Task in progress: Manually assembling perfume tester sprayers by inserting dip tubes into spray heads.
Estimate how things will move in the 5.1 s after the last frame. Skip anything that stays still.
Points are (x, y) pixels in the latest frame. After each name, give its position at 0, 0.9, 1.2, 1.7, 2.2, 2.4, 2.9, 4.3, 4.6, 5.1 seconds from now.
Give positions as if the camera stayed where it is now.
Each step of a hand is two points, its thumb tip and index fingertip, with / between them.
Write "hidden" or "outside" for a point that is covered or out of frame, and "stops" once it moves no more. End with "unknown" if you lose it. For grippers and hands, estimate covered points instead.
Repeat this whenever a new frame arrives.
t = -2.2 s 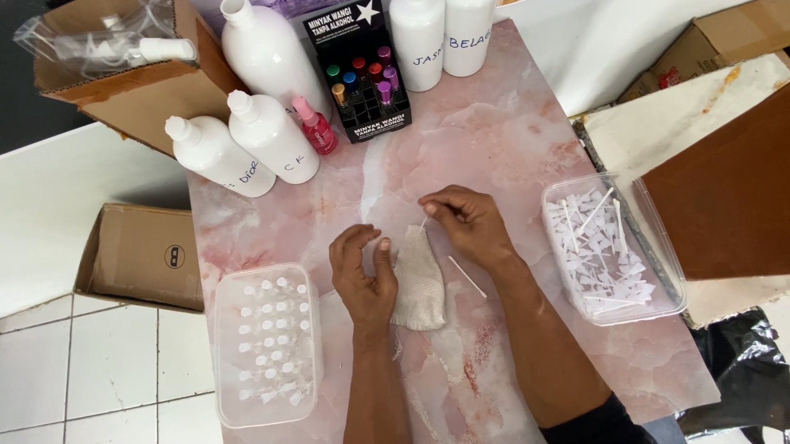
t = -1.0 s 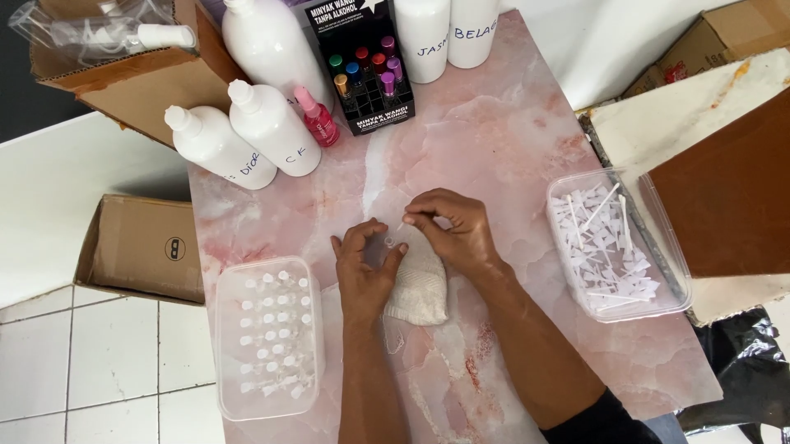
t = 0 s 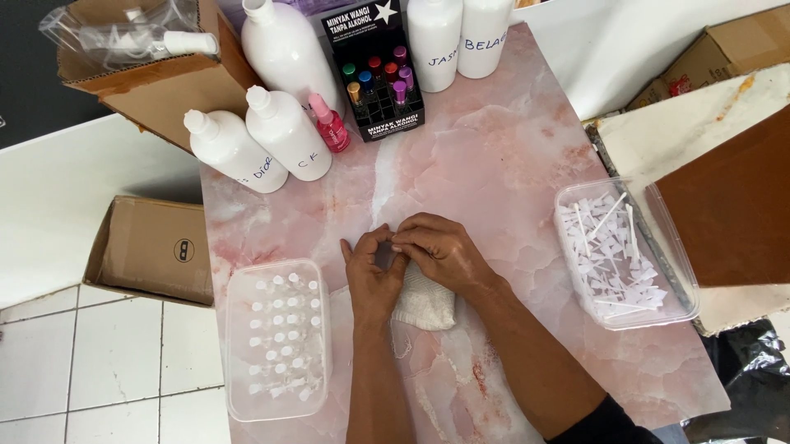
small clear tester vial: (394, 247) (394, 243) (394, 243) (394, 243) (394, 240) (392, 242) (381, 235) (394, 235) stops
white tester cap with thin stem: (397, 243) (398, 240) (398, 240) (397, 240) (398, 235) (402, 231) stops
left hand: (406, 248)/(399, 239) (411, 249)/(396, 241) (410, 249)/(398, 244) (409, 248)/(400, 241) (407, 247)/(396, 237) (405, 244)/(397, 231) (385, 235)/(379, 224) (407, 242)/(394, 229) stops
right hand: (398, 243)/(392, 246) (398, 245)/(396, 250) (399, 246)/(396, 253) (396, 246)/(394, 248) (398, 234)/(396, 236) (408, 226)/(407, 226) (406, 229)/(400, 216) (402, 227)/(397, 217) (400, 231)/(396, 213) (392, 236)/(391, 224)

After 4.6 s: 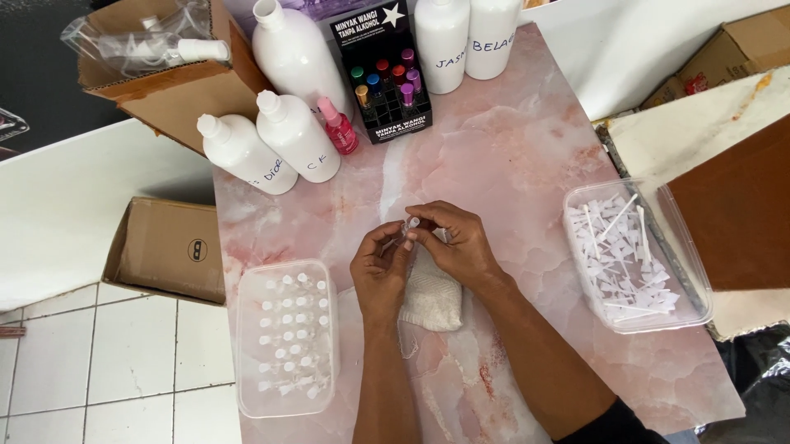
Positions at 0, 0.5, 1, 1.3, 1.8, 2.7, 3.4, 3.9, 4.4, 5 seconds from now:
small clear tester vial: (406, 232) (405, 232) (414, 241) (337, 318) hidden hidden hidden hidden hidden hidden
white tester cap with thin stem: (413, 222) (412, 225) (422, 237) (343, 311) hidden hidden hidden hidden hidden hidden
clear plastic tub of capped vials: (286, 338) (286, 338) (286, 338) (286, 338) (286, 338) (288, 307) (288, 283) stops
left hand: (412, 242)/(400, 229) (411, 239)/(402, 226) (385, 278)/(379, 249) (300, 349)/(299, 329) (312, 353)/(312, 331) (313, 307)/(308, 299) (407, 300)/(418, 289) (570, 293)/(582, 288) outside outside
right hand: (408, 231)/(404, 213) (400, 236)/(399, 225) (407, 243)/(406, 230) (336, 320)/(323, 313) (329, 340)/(322, 335) (398, 319)/(402, 286) (439, 296)/(435, 279) (584, 308)/(580, 303) outside outside

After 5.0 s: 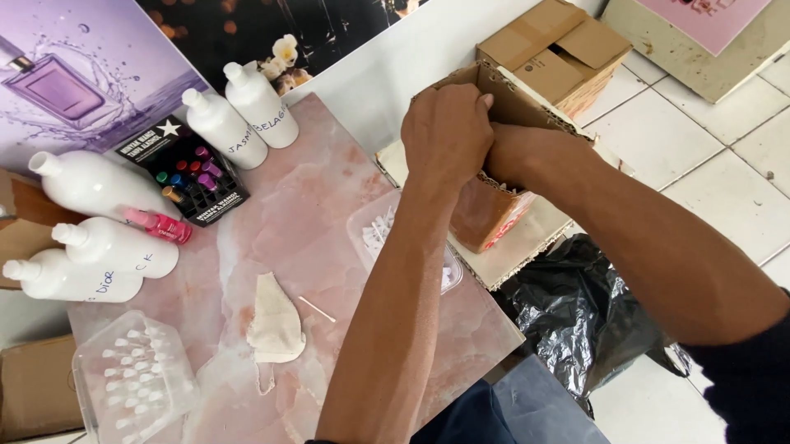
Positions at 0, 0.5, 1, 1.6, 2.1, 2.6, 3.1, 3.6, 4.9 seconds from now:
cream cloth mask: (275, 322) (275, 322) (275, 322) (275, 322) (275, 322) (260, 329) (258, 327) (246, 323) (257, 320)
small clear tester vial: hidden hidden (360, 217) (223, 310) (219, 311) (220, 311) (221, 317) (210, 319) (238, 304)
left hand: (480, 98)/(471, 129) (473, 75)/(489, 90) (351, 217)/(322, 181) (229, 309)/(218, 298) (226, 310)/(219, 299) (225, 309)/(227, 292) (239, 302)/(236, 302) (218, 307)/(219, 309) (239, 303)/(235, 295)
right hand: (510, 165)/(507, 175) (485, 152)/(492, 151) (344, 215)/(354, 201) (228, 310)/(226, 304) (255, 286)/(256, 279) (244, 302)/(240, 296) (236, 302)/(238, 282) (238, 304)/(251, 305) (242, 293)/(237, 292)

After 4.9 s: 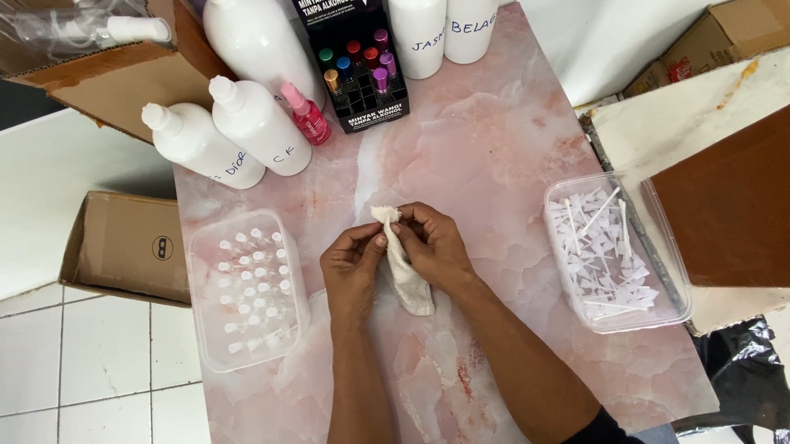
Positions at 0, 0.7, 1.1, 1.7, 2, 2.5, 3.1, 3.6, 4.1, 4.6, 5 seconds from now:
cream cloth mask: (405, 264) (405, 257) (388, 258) (400, 258) (403, 248) (397, 253) (365, 250) (384, 246) (388, 266) (383, 259) (397, 251)
small clear tester vial: (381, 236) (382, 234) (364, 223) (383, 236) (382, 243) (380, 234) hidden hidden hidden hidden hidden
left hand: (385, 236)/(380, 224) (396, 238)/(374, 202) (366, 226)/(360, 211) (398, 236)/(388, 231) (398, 239)/(399, 227) (394, 233)/(382, 222) (363, 230)/(351, 215) (368, 239)/(386, 236) (362, 232)/(373, 258) (357, 231)/(374, 255) (375, 233)/(378, 233)
right hand: (391, 226)/(385, 223) (395, 217)/(391, 225) (378, 240)/(380, 242) (399, 221)/(393, 230) (403, 211)/(403, 228) (396, 209)/(390, 212) (370, 243)/(359, 220) (387, 230)/(373, 224) (381, 248)/(363, 233) (376, 254)/(366, 235) (404, 215)/(382, 229)

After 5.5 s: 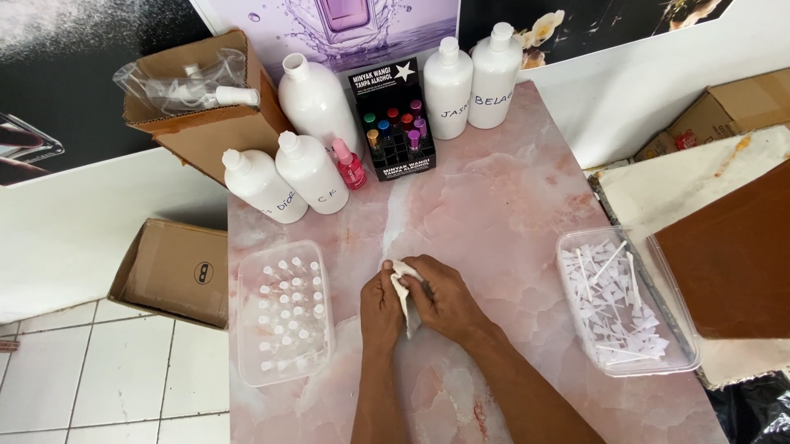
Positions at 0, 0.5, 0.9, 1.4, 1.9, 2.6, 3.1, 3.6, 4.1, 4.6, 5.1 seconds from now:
cream cloth mask: (405, 294) (417, 290) (414, 298) (404, 274) (415, 288) (405, 277) (417, 293) (406, 275) (411, 280) (421, 286) (411, 268)
left hand: (385, 266)/(402, 297) (392, 265)/(406, 298) (388, 267)/(400, 299) (387, 263)/(406, 280) (389, 266)/(391, 270) (404, 270)/(400, 262) (404, 274)/(402, 267) (394, 263)/(391, 254) (391, 269)/(393, 259) (403, 271)/(403, 258) (403, 268)/(406, 261)
right hand: (405, 277)/(394, 273) (427, 251)/(417, 276) (406, 276)/(394, 273) (407, 283)/(398, 272) (408, 279)/(407, 262) (414, 275)/(403, 277) (410, 282)/(403, 266) (407, 277)/(396, 268) (403, 286)/(404, 281) (409, 278)/(408, 267) (416, 272)/(403, 274)

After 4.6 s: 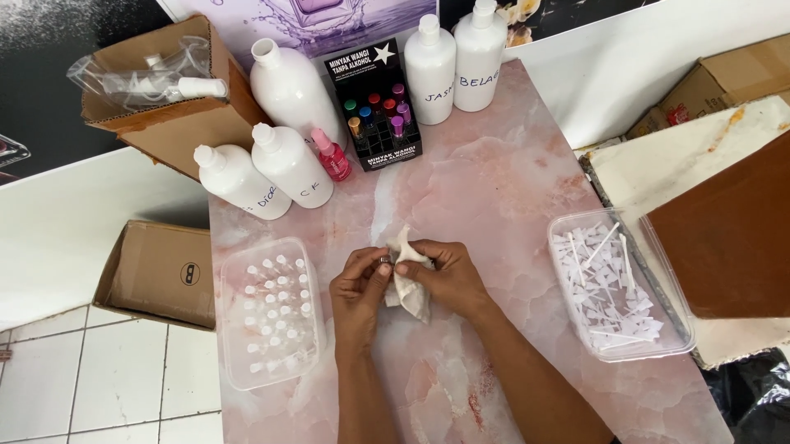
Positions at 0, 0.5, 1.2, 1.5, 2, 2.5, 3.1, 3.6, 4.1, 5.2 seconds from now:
cream cloth mask: (409, 277) (397, 260) (412, 275) (395, 259) (404, 284) (399, 280) (389, 282) (406, 259) (399, 275) (399, 265)
small clear tester vial: (388, 259) (389, 265) (394, 259) (380, 261) (387, 253) (363, 265) (367, 266) (370, 267) (385, 269) hidden
left hand: (389, 264)/(389, 250) (390, 260)/(392, 252) (390, 263)/(390, 253) (385, 257)/(384, 247) (392, 258)/(386, 242) (347, 256)/(365, 248) (352, 263)/(357, 273) (362, 268)/(384, 241) (391, 268)/(387, 267) (397, 257)/(391, 237)
right hand: (395, 271)/(394, 259) (403, 264)/(388, 267) (400, 266)/(393, 251) (397, 265)/(388, 272) (401, 258)/(395, 276) (399, 260)/(391, 261) (432, 235)/(426, 224) (407, 251)/(401, 251) (402, 257)/(399, 261) (404, 249)/(393, 245)

